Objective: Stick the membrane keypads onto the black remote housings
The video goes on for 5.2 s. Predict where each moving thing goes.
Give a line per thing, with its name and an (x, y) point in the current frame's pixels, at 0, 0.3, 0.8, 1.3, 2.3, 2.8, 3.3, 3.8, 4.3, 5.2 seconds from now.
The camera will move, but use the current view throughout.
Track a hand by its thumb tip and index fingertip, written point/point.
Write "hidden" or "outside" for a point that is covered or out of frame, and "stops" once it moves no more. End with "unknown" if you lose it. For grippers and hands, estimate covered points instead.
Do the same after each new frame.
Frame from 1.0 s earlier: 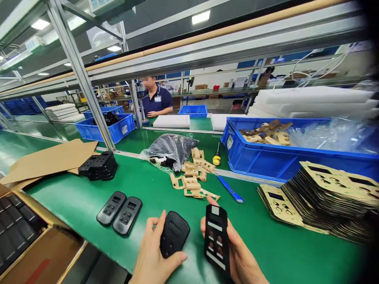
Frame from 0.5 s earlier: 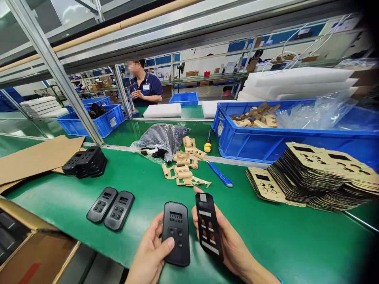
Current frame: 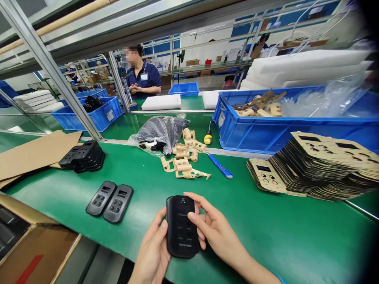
black remote housing: (180, 227) (182, 228) (184, 231) (183, 228) (226, 211) stops
black remote housing: (118, 204) (118, 204) (118, 204) (118, 204) (118, 204) (118, 204) (118, 204) (118, 204) (118, 204) (146, 213)
black membrane keypad: (183, 226) (183, 227) (185, 230) (183, 227) (226, 209) stops
black membrane keypad: hidden hidden hidden hidden (213, 185) (187, 227) (245, 190) (207, 201) (232, 183) (224, 198)
tan backing paper: hidden hidden hidden hidden hidden hidden (230, 194) (202, 203) (197, 193) (181, 174)
left hand: (166, 219)/(169, 207) (168, 220)/(169, 207) (173, 224)/(171, 209) (198, 251)/(173, 203) unknown
right hand: (188, 210)/(184, 195) (185, 214)/(181, 197) (185, 215)/(181, 195) (185, 215)/(182, 202) (230, 178)/(222, 171) (188, 242)/(175, 210) (263, 200)/(229, 170) (204, 221)/(194, 187) (253, 179)/(228, 171) (248, 188)/(209, 180)

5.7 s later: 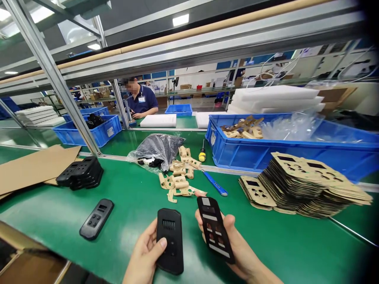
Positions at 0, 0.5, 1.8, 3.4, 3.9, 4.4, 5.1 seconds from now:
black remote housing: (170, 241) (182, 243) (184, 245) hidden (223, 224) stops
black membrane keypad: (215, 229) (186, 242) (184, 244) hidden (223, 222) stops
black membrane keypad: hidden hidden hidden (197, 228) (184, 240) (266, 192) (223, 210)
left hand: (164, 236)/(163, 216) (167, 235)/(171, 221) (205, 278)/(174, 219) unknown
right hand: (228, 212)/(198, 200) (190, 223)/(185, 206) (186, 231)/(183, 215) (209, 207)/(199, 205) (182, 250)/(176, 227) (289, 199)/(249, 178) (237, 203)/(215, 192)

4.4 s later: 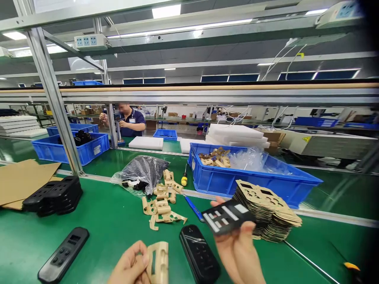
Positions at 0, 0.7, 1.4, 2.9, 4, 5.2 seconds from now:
black remote housing: (64, 255) (68, 250) (152, 282) (161, 281) outside hidden
black membrane keypad: (229, 216) (198, 235) (176, 266) (161, 283) (228, 275) hidden
right hand: (242, 222)/(218, 203) (208, 226)/(192, 217) (175, 242)/(169, 229) (164, 262)/(161, 253) outside/(237, 256) outside/(263, 268)

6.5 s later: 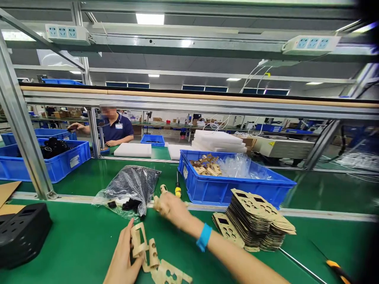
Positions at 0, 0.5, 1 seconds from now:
bunch of tan paper scraps: (161, 202) (201, 165) hidden
left hand: (139, 248)/(134, 219) (137, 258)/(134, 221) (138, 254)/(144, 236)
right hand: (159, 208)/(162, 205) (188, 152)/(197, 146) (150, 229)/(148, 211)

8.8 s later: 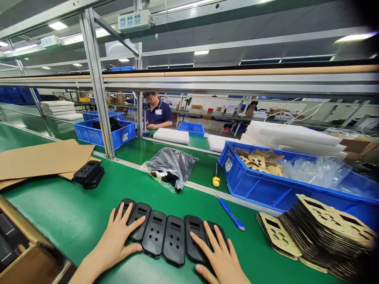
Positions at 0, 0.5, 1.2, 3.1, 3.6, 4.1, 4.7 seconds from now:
black remote housing: (124, 212) (120, 220) (126, 212) hidden hidden hidden hidden
black remote housing: (195, 239) (197, 249) (197, 241) hidden hidden hidden hidden
black remote housing: (217, 239) (220, 248) (217, 242) hidden hidden hidden hidden
small black button pads: hidden hidden hidden hidden hidden (146, 186) (138, 189)
left hand: (140, 246)/(144, 217) (147, 256)/(154, 227) (139, 244)/(143, 216) unknown
right hand: (198, 262)/(192, 234) (202, 270)/(192, 236) (202, 266)/(194, 233) unknown

